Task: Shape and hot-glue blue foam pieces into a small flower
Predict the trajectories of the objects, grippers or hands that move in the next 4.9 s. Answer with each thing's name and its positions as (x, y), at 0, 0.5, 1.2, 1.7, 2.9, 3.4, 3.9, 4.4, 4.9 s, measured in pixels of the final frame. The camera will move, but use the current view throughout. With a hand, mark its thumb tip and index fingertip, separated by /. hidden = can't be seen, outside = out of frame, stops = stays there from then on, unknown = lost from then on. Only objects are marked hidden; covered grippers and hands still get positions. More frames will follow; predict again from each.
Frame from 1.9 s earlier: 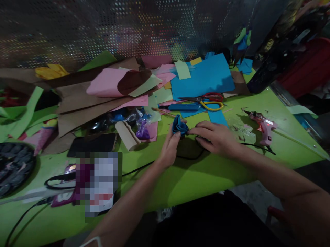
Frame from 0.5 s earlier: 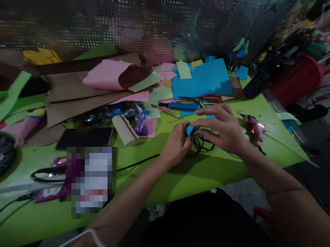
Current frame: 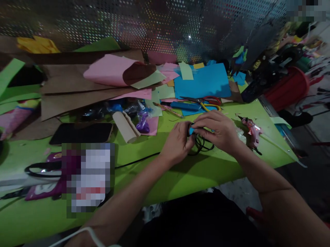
blue foam flower: (191, 130) (193, 127) (188, 121) (189, 121) (191, 122) (191, 126) (192, 124) (189, 121) (185, 119)
left hand: (194, 133)/(194, 128) (194, 132)/(195, 126) (187, 125)/(191, 123) (190, 127)/(192, 124) (192, 128)/(195, 125) (195, 130)/(195, 124) (192, 128)/(194, 125) (189, 126)/(192, 123) (185, 124)/(186, 124)
right hand: (195, 129)/(191, 130) (196, 126)/(192, 121) (195, 132)/(190, 132) (197, 127)/(192, 127) (196, 126)/(193, 129) (196, 126)/(191, 123) (198, 125)/(194, 124) (196, 129)/(193, 132) (197, 128)/(194, 129)

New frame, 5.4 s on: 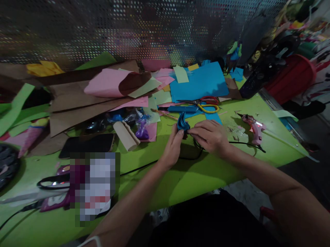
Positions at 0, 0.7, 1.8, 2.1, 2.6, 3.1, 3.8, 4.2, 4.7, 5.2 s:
blue foam flower: (183, 123) (184, 125) (180, 123) (180, 124) (180, 123) (181, 124) (181, 125) (181, 125) (180, 125) (175, 123)
left hand: (183, 129)/(185, 129) (184, 130)/(188, 128) (178, 128)/(182, 122) (178, 129)/(182, 124) (179, 129)/(182, 123) (182, 130)/(185, 125) (181, 130)/(183, 124) (181, 130)/(183, 123) (179, 130)/(181, 122) (174, 127)/(176, 120)

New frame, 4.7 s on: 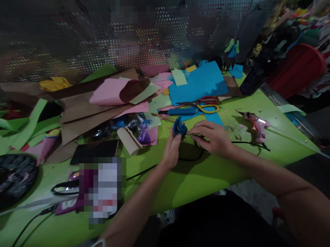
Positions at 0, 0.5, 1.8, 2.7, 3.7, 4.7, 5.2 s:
blue foam flower: (179, 128) (175, 126) (167, 124) (172, 126) stops
pink hot glue gun: (258, 124) (258, 124) (262, 118) (212, 122) (209, 123) stops
left hand: (179, 133)/(181, 125) (174, 130)/(176, 123) (168, 129)/(170, 122) (172, 132)/(173, 120) (173, 135)/(174, 121) stops
right hand: (193, 135)/(187, 136) (195, 133)/(188, 133) (258, 127)/(261, 123) (211, 134)/(211, 134) (207, 133)/(204, 129) (206, 136)/(206, 132) (206, 134)/(209, 133)

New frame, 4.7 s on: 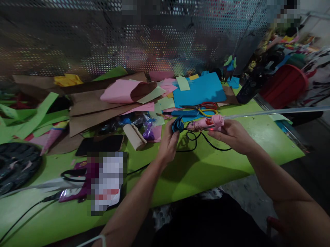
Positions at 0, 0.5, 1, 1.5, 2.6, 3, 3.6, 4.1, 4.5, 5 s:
pink hot glue gun: (209, 123) (210, 123) (210, 123) (210, 123) (240, 127) stops
right hand: (207, 132)/(207, 131) (207, 131)/(209, 132) (208, 131)/(207, 129) (208, 132)/(207, 131) (245, 126)/(249, 136) (201, 126)/(197, 126) (186, 127)/(184, 129) stops

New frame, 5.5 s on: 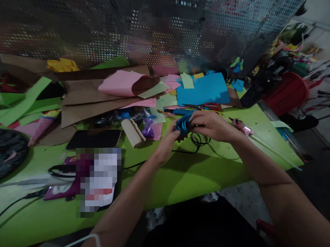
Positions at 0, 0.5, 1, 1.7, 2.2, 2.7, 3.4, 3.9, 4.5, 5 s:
right hand: (190, 129)/(189, 133) (191, 128)/(189, 131) (187, 130)/(182, 131) (188, 130)/(185, 131) stops

